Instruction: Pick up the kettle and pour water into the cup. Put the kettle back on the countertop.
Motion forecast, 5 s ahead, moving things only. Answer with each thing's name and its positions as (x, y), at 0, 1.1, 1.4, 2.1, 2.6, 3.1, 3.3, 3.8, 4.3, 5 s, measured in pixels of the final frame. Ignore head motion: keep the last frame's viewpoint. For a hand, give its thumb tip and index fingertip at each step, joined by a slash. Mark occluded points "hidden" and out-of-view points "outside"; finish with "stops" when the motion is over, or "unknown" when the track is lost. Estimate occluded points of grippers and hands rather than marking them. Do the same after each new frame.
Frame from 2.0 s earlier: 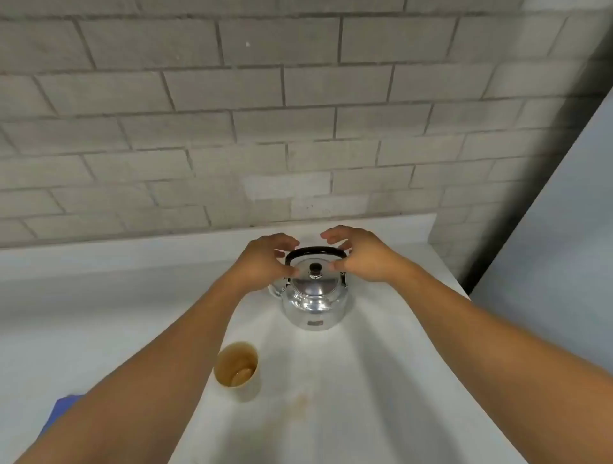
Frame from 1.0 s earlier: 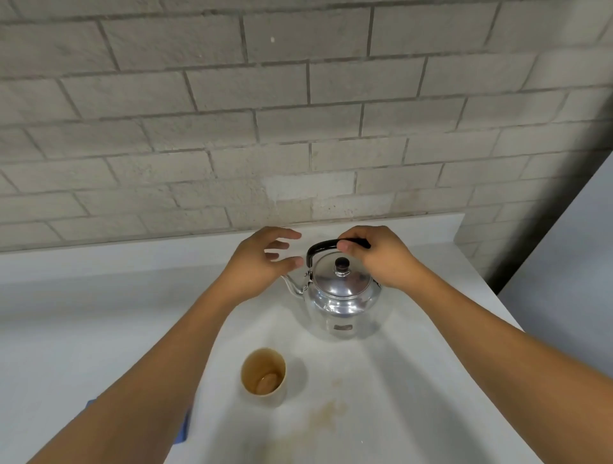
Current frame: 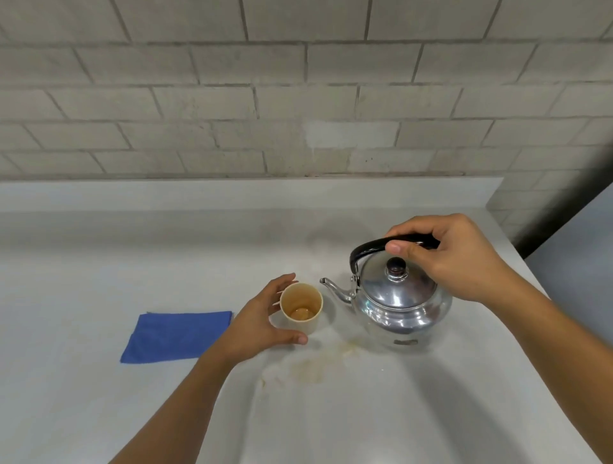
silver kettle with black handle: (400, 300) (408, 298) (412, 295) (414, 290) (415, 288) (415, 293) (411, 297) (401, 295) (386, 275) (374, 255)
left hand: (308, 343)/(297, 278) (310, 329)/(297, 287) (309, 330)/(296, 288) (311, 331)/(297, 288) (310, 331)/(296, 288) (310, 330)/(297, 288) (310, 330)/(297, 288) (306, 327)/(288, 279) (334, 243)/(333, 225) (354, 227)/(357, 212)
right hand: (389, 247)/(385, 241) (359, 257)/(355, 254) (359, 258)/(357, 256) (353, 256)/(354, 254) (347, 257)/(349, 254) (360, 251)/(362, 248) (377, 249)/(378, 245) (396, 246)/(397, 241) (387, 225)/(390, 223) (381, 211)/(386, 209)

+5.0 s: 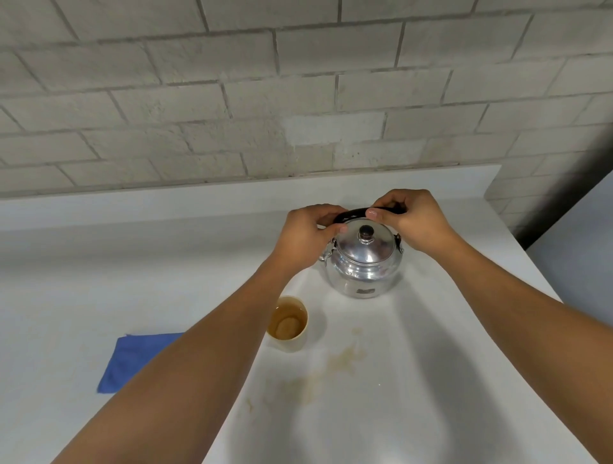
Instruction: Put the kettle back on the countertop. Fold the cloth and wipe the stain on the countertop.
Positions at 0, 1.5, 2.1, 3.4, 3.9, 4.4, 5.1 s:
blue cloth: (136, 358) (136, 358) (154, 365) outside outside outside (328, 402)
left hand: (341, 231)/(343, 214) (179, 341)/(192, 311) (141, 356)/(155, 328) (273, 458)/(281, 450) (255, 435)/(264, 418) (203, 421)/(209, 381) (204, 417)/(211, 378)
right hand: (367, 213)/(372, 211) (226, 312)/(215, 308) (192, 349)/(196, 326) (349, 440)/(345, 428) (389, 426)/(389, 393) (355, 454)/(399, 412) (333, 390)/(327, 355)

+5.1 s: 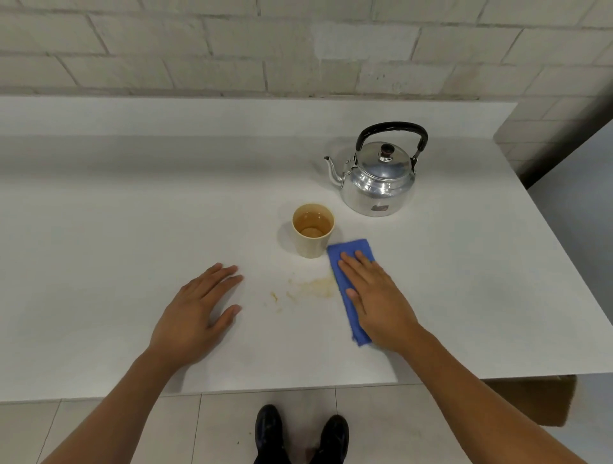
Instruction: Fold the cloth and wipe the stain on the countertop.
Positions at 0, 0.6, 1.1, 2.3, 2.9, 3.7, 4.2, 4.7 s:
blue cloth: (351, 290) (358, 282) (364, 313) (243, 322) (369, 289) (343, 312) (342, 341) (270, 342)
left hand: (236, 303)/(238, 275) (240, 308)/(238, 274) (233, 331)/(224, 274) (235, 341)/(219, 273) (235, 343)/(220, 271) (330, 315)/(308, 321) (323, 354)/(312, 331) (229, 335)/(225, 335)
right hand: (351, 287)/(345, 260) (351, 282)/(357, 254) (363, 314)/(364, 281) (247, 336)/(237, 304) (361, 288)/(370, 259) (357, 265)/(357, 246) (381, 314)/(382, 315) (317, 341)/(325, 345)

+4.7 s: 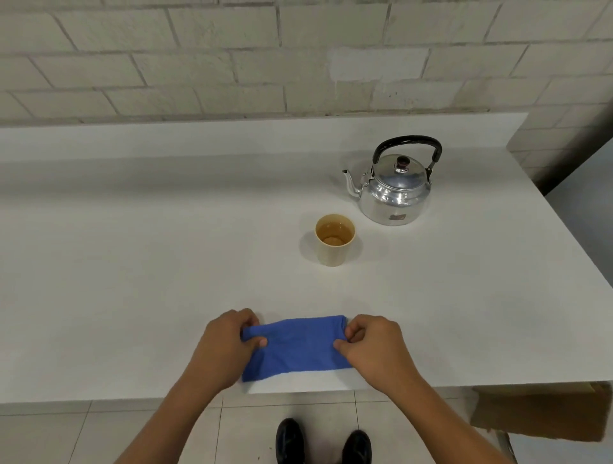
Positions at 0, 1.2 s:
blue cloth: (297, 346) (213, 277)
left hand: (258, 341)/(255, 340) (182, 268)/(172, 259)
right hand: (342, 346)/(350, 350) (250, 278)/(257, 275)

